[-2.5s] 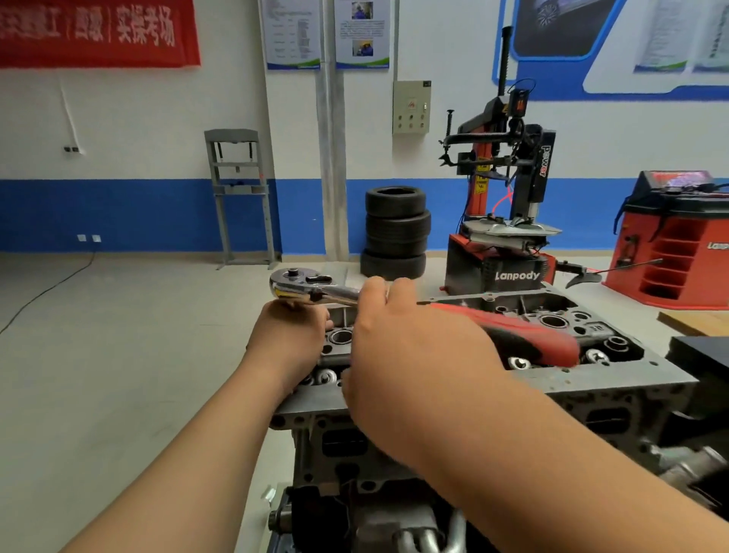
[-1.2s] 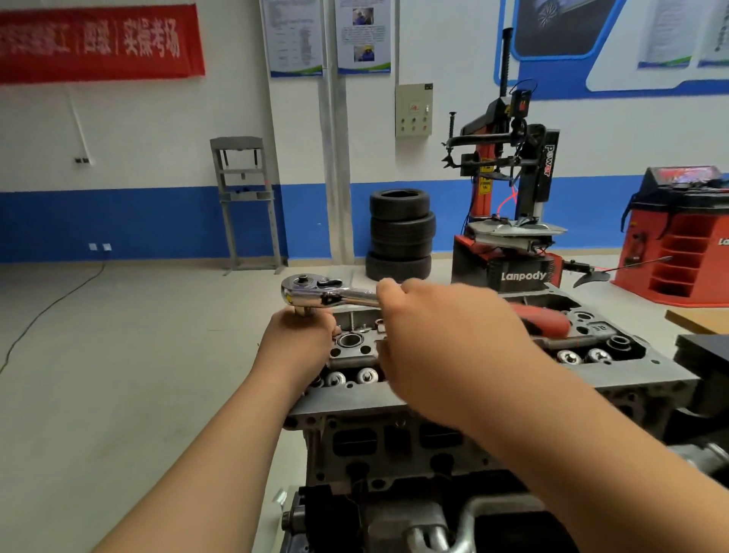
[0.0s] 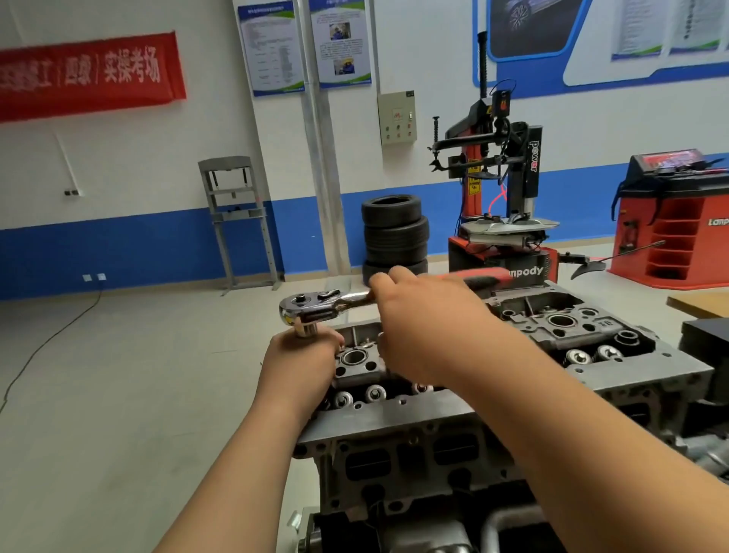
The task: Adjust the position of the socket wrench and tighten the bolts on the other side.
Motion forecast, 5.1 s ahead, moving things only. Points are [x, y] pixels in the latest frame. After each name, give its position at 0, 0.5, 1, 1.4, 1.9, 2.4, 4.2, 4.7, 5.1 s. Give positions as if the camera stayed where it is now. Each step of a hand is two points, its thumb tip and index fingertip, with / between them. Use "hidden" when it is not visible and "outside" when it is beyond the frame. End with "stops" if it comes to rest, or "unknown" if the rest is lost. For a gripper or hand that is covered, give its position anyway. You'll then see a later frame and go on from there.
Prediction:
ratchet socket wrench with red and black handle: [387, 293] [314, 284] [398, 303] [302, 287] [409, 326] [314, 288] [408, 314] [313, 288] [404, 311]
left hand: [331, 340]/[349, 337] [325, 341]/[335, 333] [324, 344]/[337, 344] [322, 335]/[335, 337] [316, 330]/[323, 343] [321, 341]/[342, 348] [327, 343]/[333, 345] [324, 340]/[340, 339] [313, 330]/[326, 350]
right hand: [381, 325]/[369, 282] [328, 317]/[302, 284] [371, 329]/[370, 297] [330, 324]/[286, 278] [360, 390]/[356, 295] [335, 326]/[308, 273] [392, 352]/[386, 318] [322, 330]/[306, 279] [389, 325]/[379, 299]

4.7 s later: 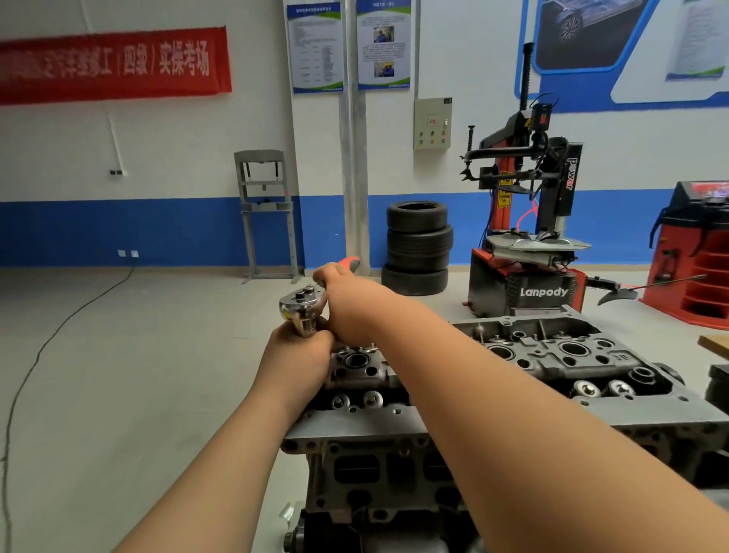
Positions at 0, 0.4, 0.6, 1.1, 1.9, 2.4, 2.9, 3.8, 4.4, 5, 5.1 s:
ratchet socket wrench with red and black handle: [323, 287] [410, 321] [411, 327] [318, 288] [347, 289] [378, 293] [380, 296] [403, 344] [336, 287] [407, 329] [404, 305]
left hand: [328, 340]/[344, 341] [319, 329]/[329, 350] [314, 336]/[323, 354] [321, 346]/[329, 357] [331, 342]/[336, 353] [330, 328]/[341, 346] [329, 338]/[337, 352] [330, 326]/[325, 336] [326, 342]/[328, 356] [324, 339]/[339, 352] [329, 338]/[340, 354]
right hand: [328, 330]/[318, 278] [392, 333]/[386, 306] [375, 325]/[371, 323] [317, 308]/[308, 285] [334, 296]/[335, 296] [371, 311]/[365, 287] [351, 300]/[355, 300] [338, 346]/[341, 305] [313, 305]/[311, 293] [349, 328]/[360, 316] [342, 323]/[366, 308]

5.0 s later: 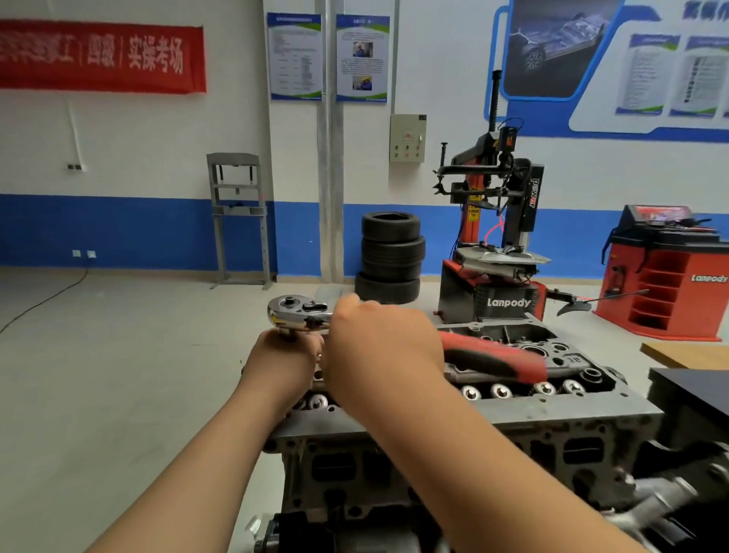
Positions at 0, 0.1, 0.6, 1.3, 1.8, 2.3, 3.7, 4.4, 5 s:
ratchet socket wrench with red and black handle: [385, 332] [381, 309] [321, 291] [353, 296] [319, 291] [387, 337] [338, 290] [386, 341] [307, 290]
left hand: [303, 342]/[319, 354] [309, 340]/[319, 357] [306, 343]/[314, 352] [311, 338]/[317, 352] [302, 340]/[309, 355] [307, 331]/[308, 347] [323, 336]/[329, 333] [303, 324]/[309, 332] [310, 331]/[311, 348]
right hand: [331, 330]/[341, 319] [323, 325]/[346, 312] [303, 316]/[308, 286] [333, 320]/[335, 295] [311, 316]/[305, 283] [335, 342]/[345, 319] [325, 314]/[325, 291] [348, 341]/[350, 329] [306, 312]/[300, 280]

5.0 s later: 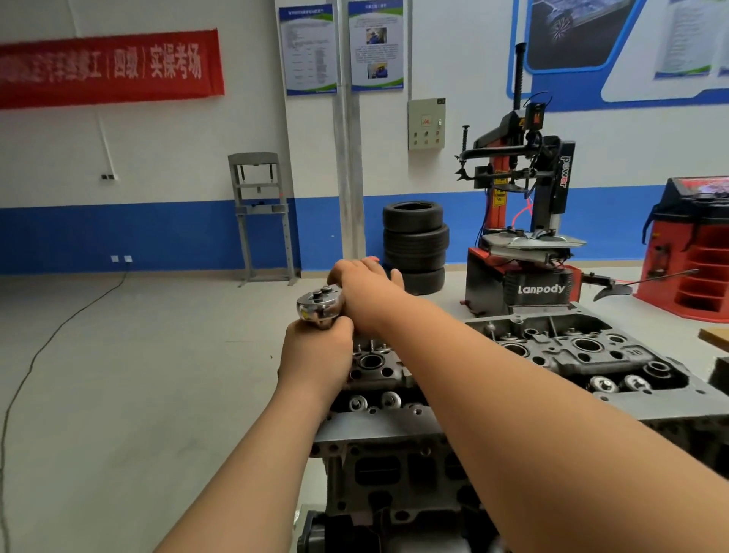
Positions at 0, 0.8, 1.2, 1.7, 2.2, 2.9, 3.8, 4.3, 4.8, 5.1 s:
ratchet socket wrench with red and black handle: [339, 287] [373, 287] [379, 289] [421, 308] [350, 288] [386, 291] [426, 318] [380, 288] [404, 295] [335, 286]
left hand: [345, 330]/[347, 348] [349, 333]/[348, 346] [348, 330]/[344, 342] [348, 316]/[348, 336] [350, 325]/[356, 339] [361, 319]/[364, 334] [348, 323]/[357, 339] [350, 318]/[350, 343] [363, 327]/[365, 342] [351, 333]/[359, 345]
right hand: [338, 309]/[330, 277] [370, 320]/[369, 280] [391, 320]/[387, 278] [390, 334]/[404, 310] [349, 299]/[344, 280] [379, 312]/[380, 288] [404, 351]/[399, 310] [391, 317]/[379, 273] [404, 329]/[385, 294] [352, 309]/[329, 283]

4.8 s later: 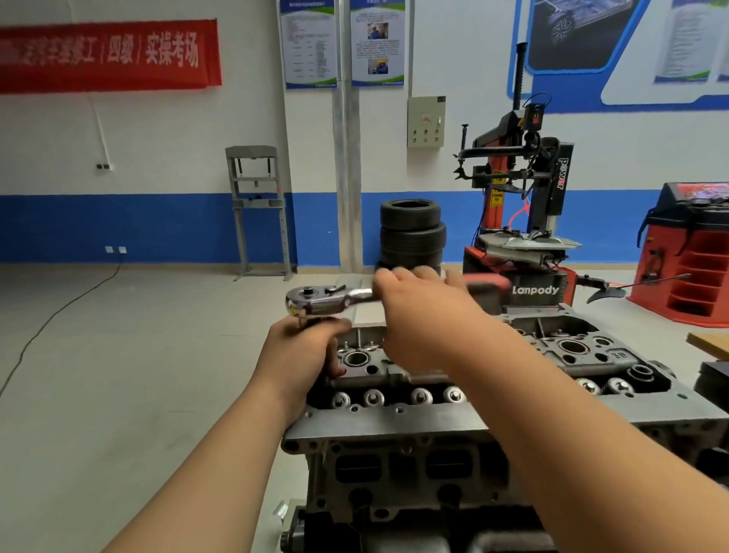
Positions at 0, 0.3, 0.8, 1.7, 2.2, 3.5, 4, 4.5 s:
ratchet socket wrench with red and black handle: [390, 292] [321, 281] [414, 326] [416, 327] [358, 282] [409, 316] [333, 282] [410, 326]
left hand: [349, 323]/[349, 339] [335, 330]/[343, 342] [329, 323]/[334, 333] [328, 327]/[334, 341] [325, 325]/[335, 343] [324, 330]/[330, 344] [329, 332]/[346, 315] [319, 326]/[325, 336]
right hand: [389, 327]/[371, 291] [339, 305]/[316, 278] [382, 355]/[369, 307] [385, 378]/[367, 299] [367, 324]/[356, 270] [405, 368]/[388, 309] [342, 323]/[334, 274] [378, 349]/[378, 313]

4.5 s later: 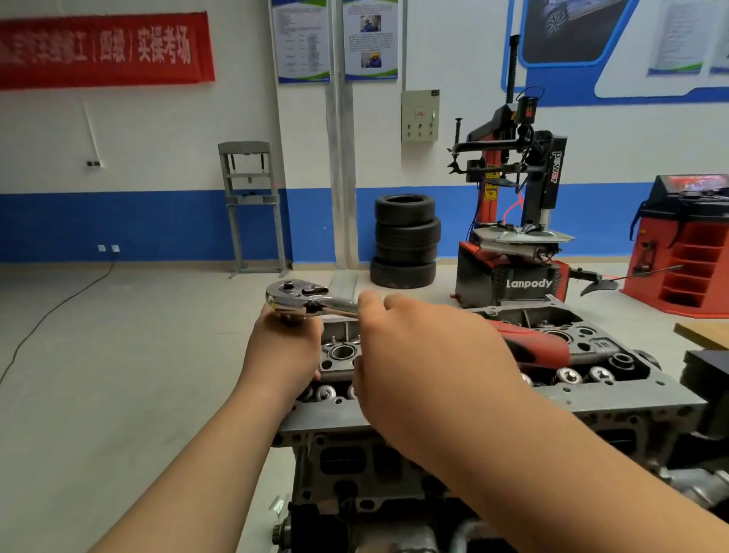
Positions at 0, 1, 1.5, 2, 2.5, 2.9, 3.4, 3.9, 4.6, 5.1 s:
ratchet socket wrench with red and black handle: [394, 318] [374, 284] [323, 277] [389, 294] [316, 276] [398, 306] [365, 281] [358, 279] [382, 343] [308, 274]
left hand: [305, 320]/[311, 330] [315, 324]/[315, 325] [313, 328]/[324, 340] [329, 323]/[322, 331] [313, 325]/[323, 335] [315, 326]/[325, 341] [315, 324]/[322, 333] [319, 323]/[315, 328] [313, 321]/[322, 324] [309, 323]/[322, 334]
right hand: [359, 340]/[360, 305] [373, 309]/[370, 281] [329, 313]/[323, 271] [396, 328]/[368, 277] [321, 298]/[312, 265] [359, 335]/[375, 314] [353, 311]/[358, 275] [350, 315]/[352, 270] [331, 377]/[331, 301] [321, 316]/[302, 272]

